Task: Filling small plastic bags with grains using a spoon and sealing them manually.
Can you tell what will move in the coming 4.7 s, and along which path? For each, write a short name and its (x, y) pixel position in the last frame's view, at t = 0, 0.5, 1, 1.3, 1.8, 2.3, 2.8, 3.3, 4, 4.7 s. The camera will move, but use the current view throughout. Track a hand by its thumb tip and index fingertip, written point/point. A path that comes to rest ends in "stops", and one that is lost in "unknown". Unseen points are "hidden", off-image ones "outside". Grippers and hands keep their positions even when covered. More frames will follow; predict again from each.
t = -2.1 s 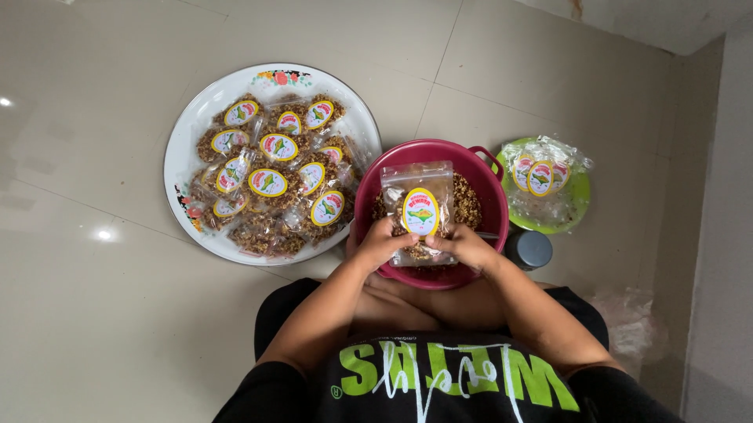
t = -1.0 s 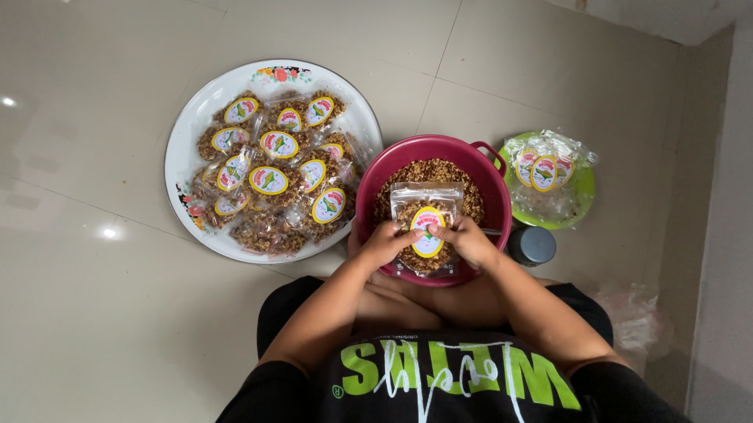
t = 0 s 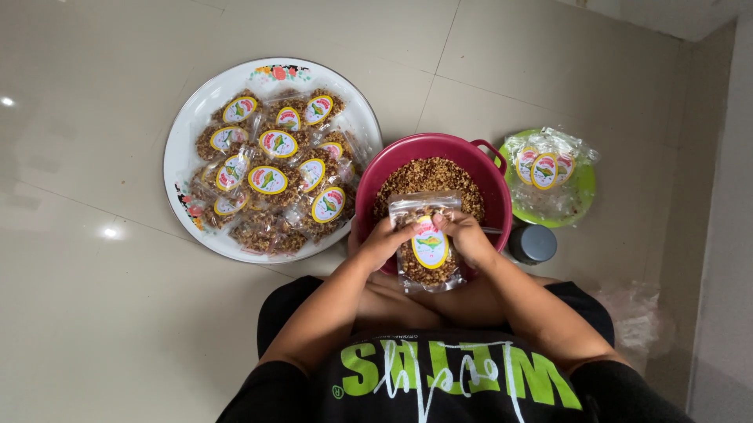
clear zip bag of grains with yellow oval label: (428, 243) (419, 205) (420, 204) (422, 207) (422, 215) (425, 226) (426, 233) (428, 237) (398, 171) (242, 167)
metal spoon: (488, 229) (488, 229) (488, 229) (488, 229) (488, 229) (488, 229) (488, 229) (488, 229) (488, 229) (461, 228)
left hand: (431, 221)/(431, 219) (422, 224)/(421, 215) (424, 241)/(418, 216) (423, 231)/(419, 215) (420, 231)/(418, 220) (431, 231)/(423, 235) (429, 229)/(427, 233) (430, 225)/(425, 232) (390, 197)/(379, 187) (321, 171)/(324, 163)
right hand: (426, 211)/(425, 222) (417, 240)/(419, 225) (418, 233)/(422, 227) (416, 235)/(421, 234) (420, 228)/(421, 228) (418, 224)/(420, 228) (421, 220)/(421, 224) (420, 216)/(423, 223) (466, 190)/(464, 187) (432, 247)/(434, 243)

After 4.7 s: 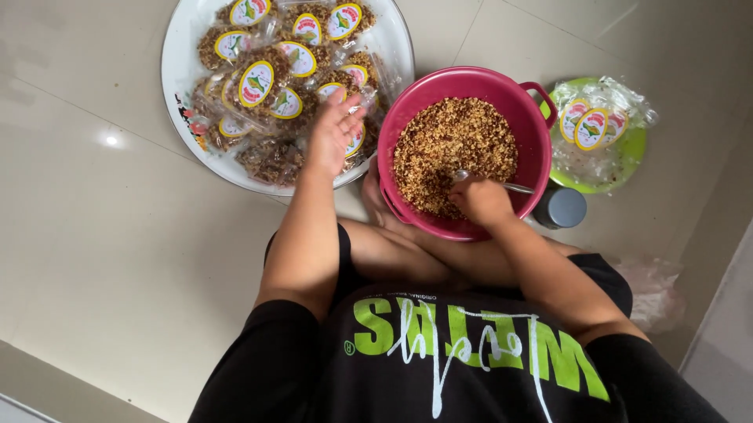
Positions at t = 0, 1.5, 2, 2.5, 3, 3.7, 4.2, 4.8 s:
clear zip bag with yellow oval label: (589, 133) (589, 133) (583, 130) (609, 125) (433, 157) (425, 201) (426, 198) (425, 211)
metal spoon: (489, 182) (534, 190) (534, 190) (534, 190) (534, 190) (534, 190) (534, 190) hidden
left hand: (343, 98)/(346, 88) (374, 132)/(376, 119) (373, 130)/(374, 116) (379, 133)/(378, 119) (371, 144)/(447, 140) (380, 134)/(443, 140) (402, 153)/(452, 167) (426, 181)/(461, 198)
right hand: (452, 198)/(455, 194) (571, 210)/(577, 200) (549, 172)/(564, 153) (606, 138)/(606, 134) (434, 215)/(435, 214) (446, 174)/(466, 139) (453, 166)/(463, 148) (455, 198)/(463, 192)

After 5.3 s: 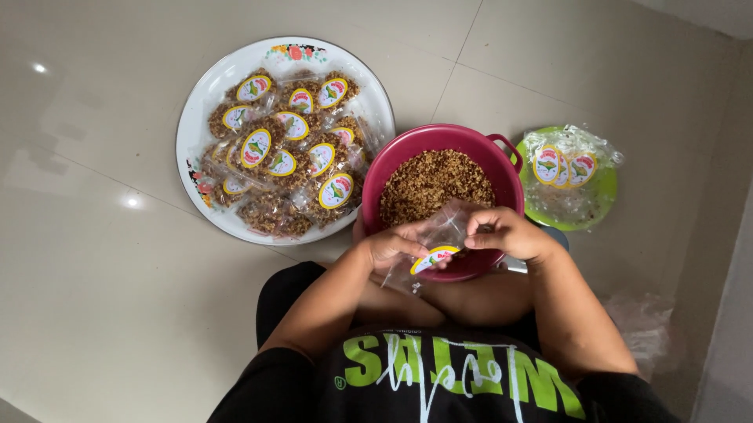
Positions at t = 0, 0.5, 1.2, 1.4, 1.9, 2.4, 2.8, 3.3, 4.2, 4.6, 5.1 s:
clear zip bag with yellow oval label: (431, 255) (421, 243) (369, 197) (373, 197) (389, 204) (407, 217) (413, 226) (416, 233) stops
metal spoon: hidden hidden (462, 219) (439, 241) (460, 192) (446, 207) (465, 176) (472, 175) (469, 183) (466, 183) (472, 171)
left hand: (429, 257)/(450, 222) (430, 223)/(444, 198) (348, 177)/(381, 171) (349, 175)/(385, 177) (354, 166)/(406, 181) (382, 179)/(425, 188) (394, 187)/(437, 195) (397, 196)/(439, 201) (395, 192)/(442, 195) (395, 199)/(438, 202) (386, 220)/(442, 209)
right hand: (465, 247)/(468, 244) (458, 217)/(454, 199) (479, 229)/(482, 234) (447, 251)/(447, 253) (472, 207)/(478, 206) (447, 215)/(444, 213) (480, 187)/(477, 179) (496, 188)/(494, 177) (494, 195)/(493, 183) (495, 193)/(491, 184) (492, 181)/(490, 179)

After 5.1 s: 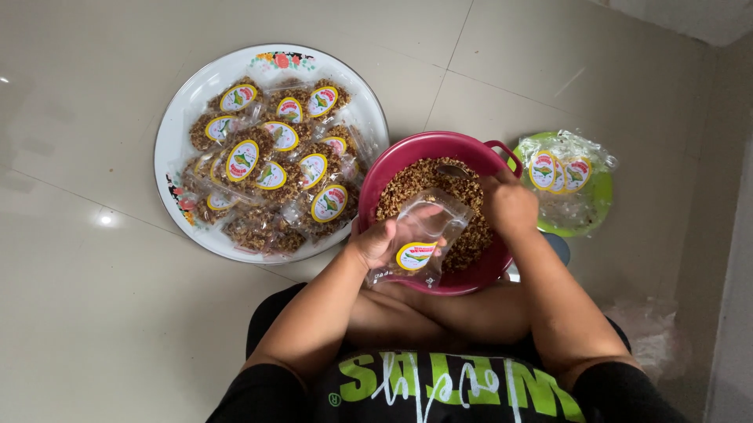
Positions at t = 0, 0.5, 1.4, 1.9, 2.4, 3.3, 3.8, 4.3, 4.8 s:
clear zip bag with yellow oval label: (416, 248) (410, 234) (418, 243) stops
metal spoon: (472, 176) (475, 178) (481, 181) (471, 189) (480, 187) hidden hidden (483, 183) (486, 185)
left hand: (385, 229)/(440, 216) (376, 202)/(429, 193) (393, 209)/(438, 219) (390, 203)/(442, 216) (391, 203)/(439, 214) (389, 203)/(431, 207) (397, 207)/(433, 207) (403, 212)/(441, 214) (395, 209)/(438, 213)
right hand: (488, 186)/(485, 184) (449, 226)/(454, 232) (493, 193)/(491, 180) (489, 202)/(486, 190) (495, 192)/(490, 189) (467, 220)/(471, 222) (452, 231)/(441, 221) (489, 192)/(491, 183) (493, 196)/(492, 183)

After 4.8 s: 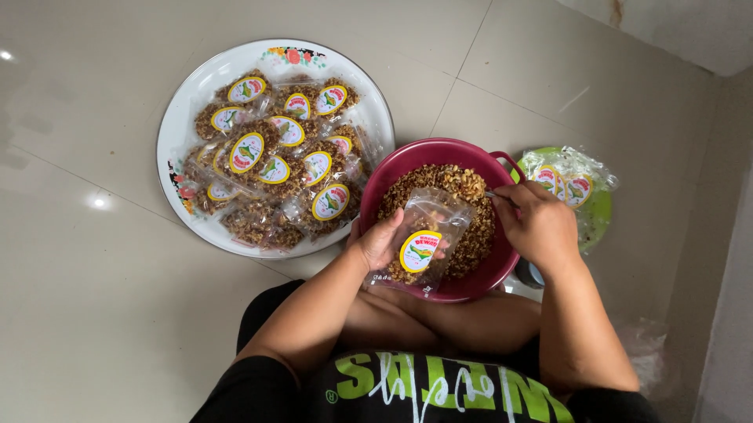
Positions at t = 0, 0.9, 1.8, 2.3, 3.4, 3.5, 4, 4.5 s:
left hand: (398, 211)/(439, 219) (401, 213)/(437, 214) (399, 235)/(450, 225) (385, 209)/(439, 211) (398, 209)/(442, 218) stops
right hand: (495, 205)/(496, 192) (498, 205)/(499, 197) (496, 196)/(496, 193) (440, 244)/(439, 241) (493, 207)/(492, 195) (491, 209)/(490, 196) stops

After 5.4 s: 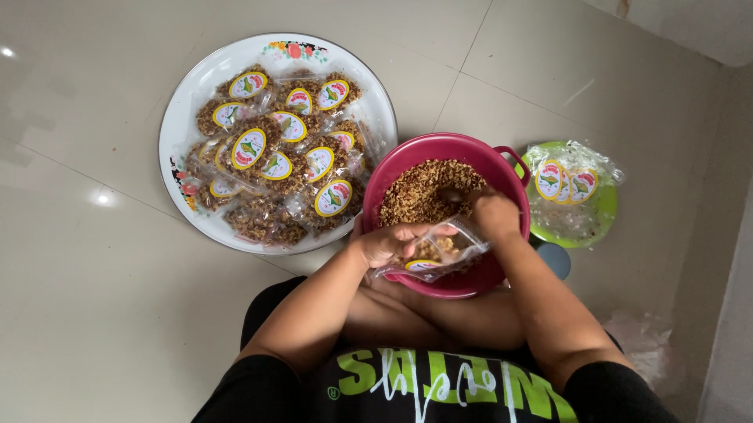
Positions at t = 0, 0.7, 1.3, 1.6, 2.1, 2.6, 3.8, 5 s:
clear zip bag with yellow oval label: (428, 256) (424, 238) (425, 238) (425, 240) (426, 239) (416, 225) (423, 246) (433, 254)
metal spoon: (467, 201) (478, 193) (492, 184) (486, 189) (494, 181) (488, 228) (518, 239) (518, 239)
left hand: (408, 251)/(448, 232) (395, 204)/(444, 207) (399, 204)/(445, 211) (399, 208)/(446, 212) (417, 239)/(448, 219) (402, 213)/(432, 205) (423, 236)/(432, 213) (433, 230)/(441, 220)
right hand: (479, 208)/(479, 216) (466, 216)/(467, 214) (501, 195)/(500, 185) (496, 202)/(495, 192) (507, 195)/(507, 188) (501, 220)/(507, 226) (446, 258)/(439, 254) (448, 233)/(452, 229)

